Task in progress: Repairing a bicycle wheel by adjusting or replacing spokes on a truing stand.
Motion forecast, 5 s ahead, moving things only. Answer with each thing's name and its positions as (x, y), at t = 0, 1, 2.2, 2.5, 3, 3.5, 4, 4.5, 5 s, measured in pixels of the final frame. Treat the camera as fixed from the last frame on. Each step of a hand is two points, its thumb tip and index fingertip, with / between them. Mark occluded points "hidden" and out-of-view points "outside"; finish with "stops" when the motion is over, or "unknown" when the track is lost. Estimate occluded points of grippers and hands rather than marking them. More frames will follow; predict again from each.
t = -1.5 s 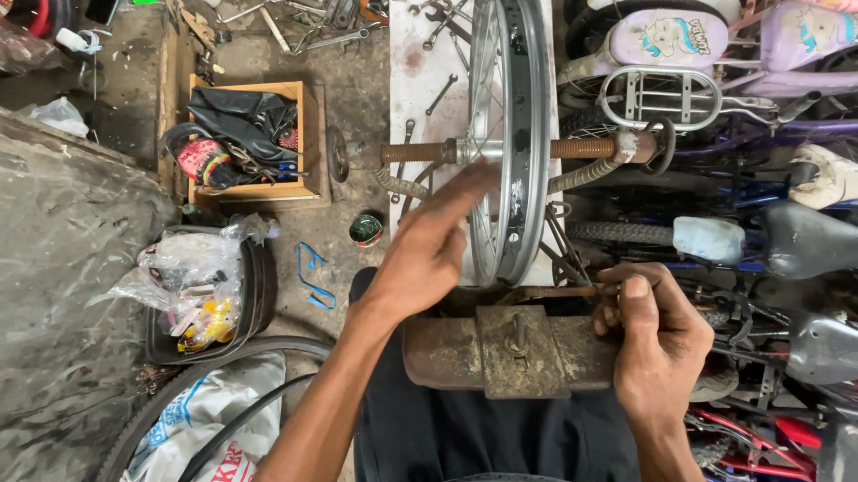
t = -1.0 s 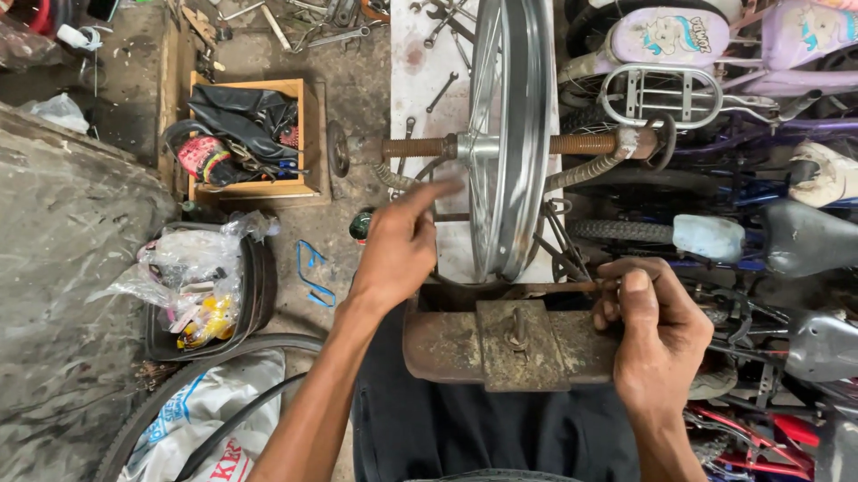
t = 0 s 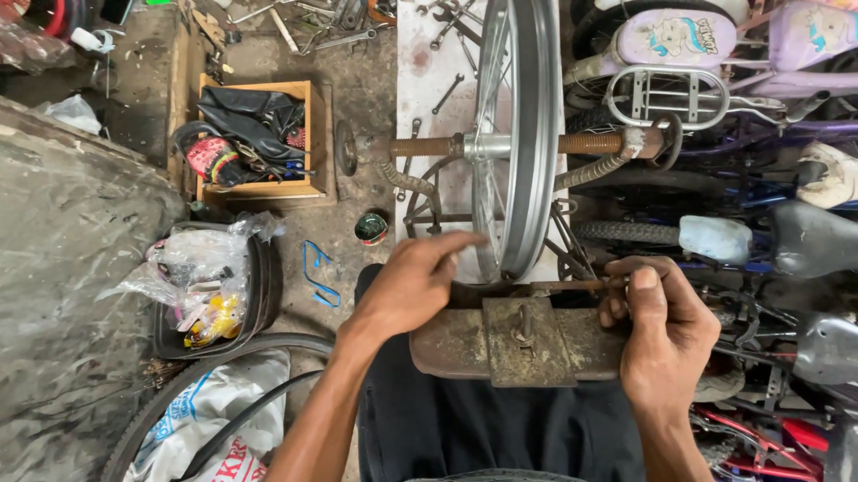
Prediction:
left hand: (451, 268)/(486, 242) (475, 272)/(492, 246) (453, 236)/(503, 183) (438, 250)/(482, 215) (445, 265)/(496, 233) (442, 248)/(505, 205) (470, 224)/(484, 188) (489, 231)/(492, 187) (487, 265)/(488, 240)

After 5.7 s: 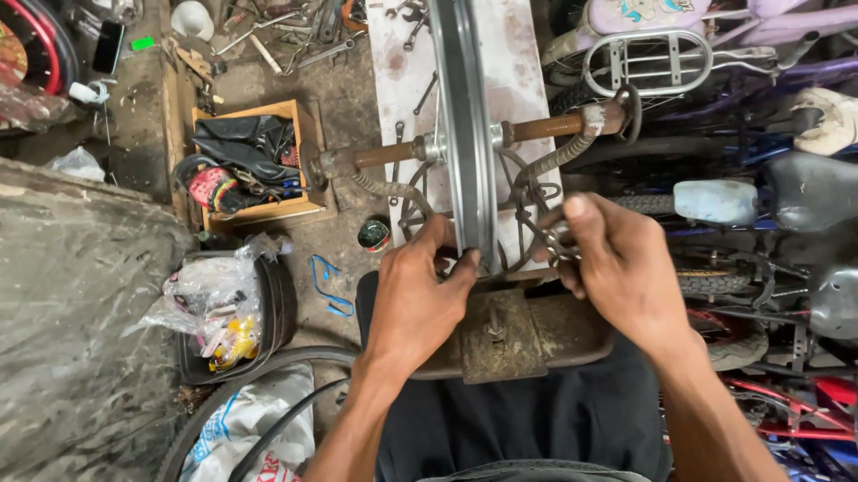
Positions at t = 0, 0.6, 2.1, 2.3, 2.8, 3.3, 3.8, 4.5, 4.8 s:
silver spoked bicycle wheel: (464, 139) (466, 118) (460, 121) (459, 124) (464, 124) (465, 117) (466, 118) (465, 116) (457, 120)
round metal spoke wrench: (560, 242) (521, 196) (507, 213) (503, 211) (507, 205) (510, 198) (513, 189) (509, 201) (499, 213)
left hand: (472, 255)/(458, 245) (481, 257)/(487, 225) (480, 251)/(477, 234) (481, 255)/(485, 229) (482, 253)/(486, 231) (486, 249)/(488, 229) (485, 252)/(483, 234) (488, 245)/(491, 222) (487, 253)/(486, 238)
right hand: (570, 199)/(544, 227) (539, 185)/(513, 181) (521, 204)/(506, 199) (525, 200)/(505, 201) (532, 190)/(510, 191) (534, 185)/(510, 180) (544, 175)/(519, 175) (525, 194)/(508, 183) (503, 215)/(493, 199)

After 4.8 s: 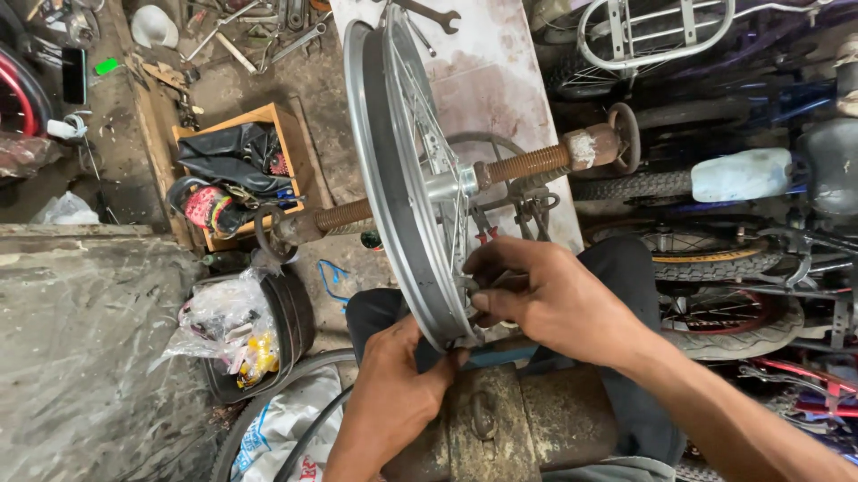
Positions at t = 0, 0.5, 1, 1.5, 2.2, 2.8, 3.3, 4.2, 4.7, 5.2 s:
silver spoked bicycle wheel: (413, 185) (415, 184) (419, 190) (427, 202) (421, 208) (419, 213) (414, 213) (422, 217) (433, 219) (436, 217)
round metal spoke wrench: (473, 296) (478, 271) (480, 269) (487, 271) (489, 278) (486, 283) (473, 315) hidden hidden hidden
left hand: (462, 349)/(461, 323) (465, 348)/(462, 314) (466, 355)/(458, 316) (465, 366)/(460, 320) (465, 373)/(463, 324) (452, 380)/(466, 317) (451, 344)/(441, 291) (466, 331)/(462, 302) (465, 328)/(457, 302) (447, 317)/(455, 303)
right hand: (477, 303)/(467, 274) (496, 273)/(480, 255) (504, 266)/(482, 250) (508, 263)/(494, 251) (508, 269)/(491, 251) (503, 284)/(487, 261) (476, 324)/(470, 299) (471, 323)/(464, 306) (487, 331)/(472, 304) (476, 336)/(460, 307)

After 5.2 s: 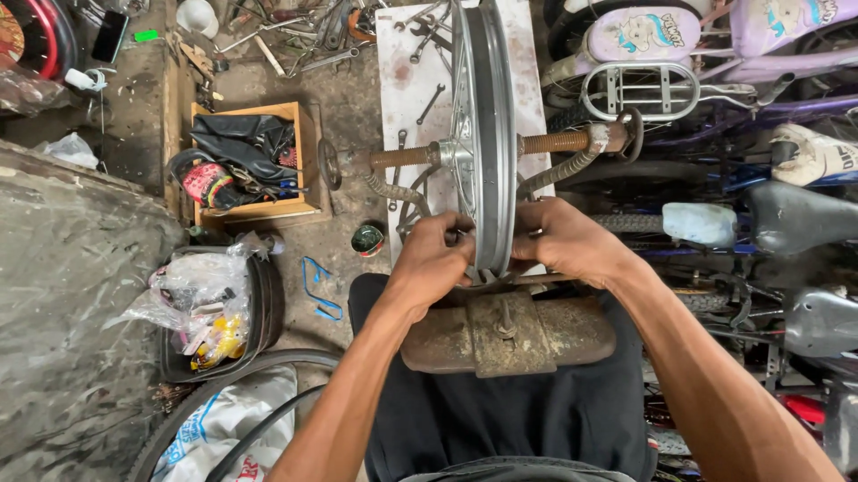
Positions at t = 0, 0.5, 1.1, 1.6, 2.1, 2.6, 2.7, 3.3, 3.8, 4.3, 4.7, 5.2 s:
silver spoked bicycle wheel: (484, 150) (483, 149) (488, 149) (485, 147) (489, 146) (490, 146) (491, 145) (490, 143) (487, 141) (489, 143) (476, 138) (471, 136)
left hand: (478, 236)/(482, 233) (480, 244)/(479, 237) (492, 246)/(490, 245) (491, 250)/(478, 250) (480, 229)/(479, 234) (485, 243)/(492, 234) (487, 238)/(490, 232) (486, 243)/(489, 234) (476, 229)/(474, 244) (480, 256)/(501, 240) (475, 232)/(482, 220) (450, 209)/(453, 203)
right hand: (502, 251)/(488, 234) (501, 254)/(487, 242) (505, 256)/(484, 245) (509, 236)/(492, 236) (518, 248)/(500, 232) (506, 239)/(498, 231) (507, 222)/(500, 224) (497, 227)/(497, 221) (516, 247)/(493, 237) (517, 254)/(494, 227) (523, 217)/(511, 213) (518, 230)/(507, 223)

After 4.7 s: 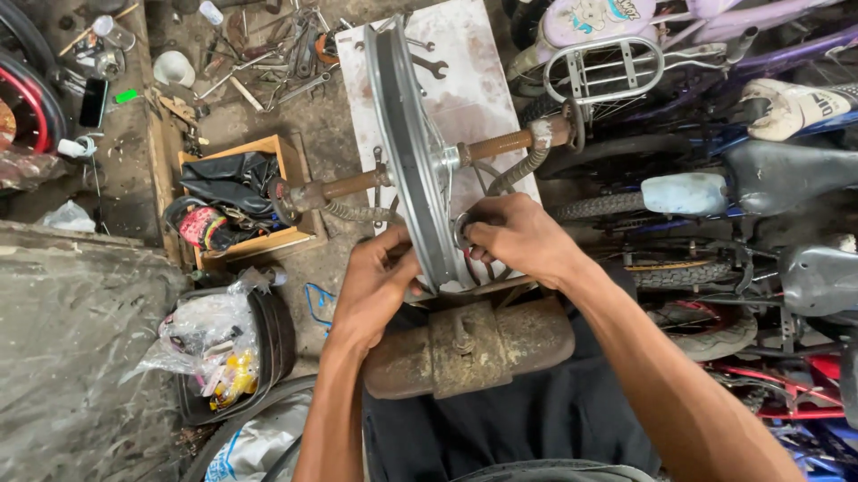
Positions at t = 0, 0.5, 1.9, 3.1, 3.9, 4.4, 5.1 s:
silver spoked bicycle wheel: (413, 161) (409, 160) (424, 166) (427, 166) stops
left hand: (425, 252)/(434, 239) (398, 233)/(403, 227) (450, 265)/(452, 238) (454, 262)/(446, 238) (448, 269)/(432, 258) (436, 261)/(436, 261) (449, 263)/(444, 256)
right hand: (472, 231)/(465, 227) (468, 245)/(460, 238) (457, 260)/(456, 253) (469, 263)/(446, 249) (461, 250)/(446, 249) (468, 266)/(456, 258) (459, 242)/(445, 245)

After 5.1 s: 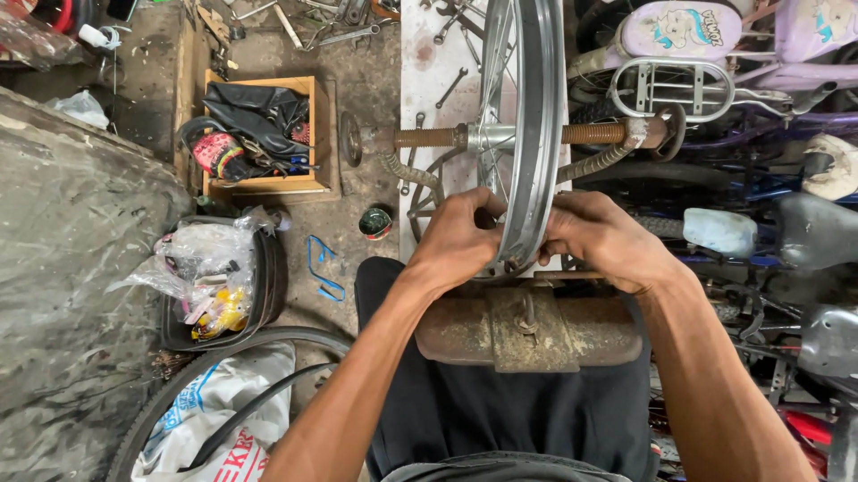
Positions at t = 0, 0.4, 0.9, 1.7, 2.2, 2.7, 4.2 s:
left hand: (520, 233)/(510, 227) (502, 219)/(508, 202) (502, 243)/(516, 207) (482, 193)/(490, 188) (504, 215)/(500, 223) (503, 216)/(505, 216) (509, 216)/(505, 206)
right hand: (540, 213)/(518, 214) (530, 233)/(515, 214) (538, 230)/(526, 226) (533, 227)/(519, 231) (552, 233)/(531, 232) (523, 233)/(510, 228) (663, 252)/(650, 230)

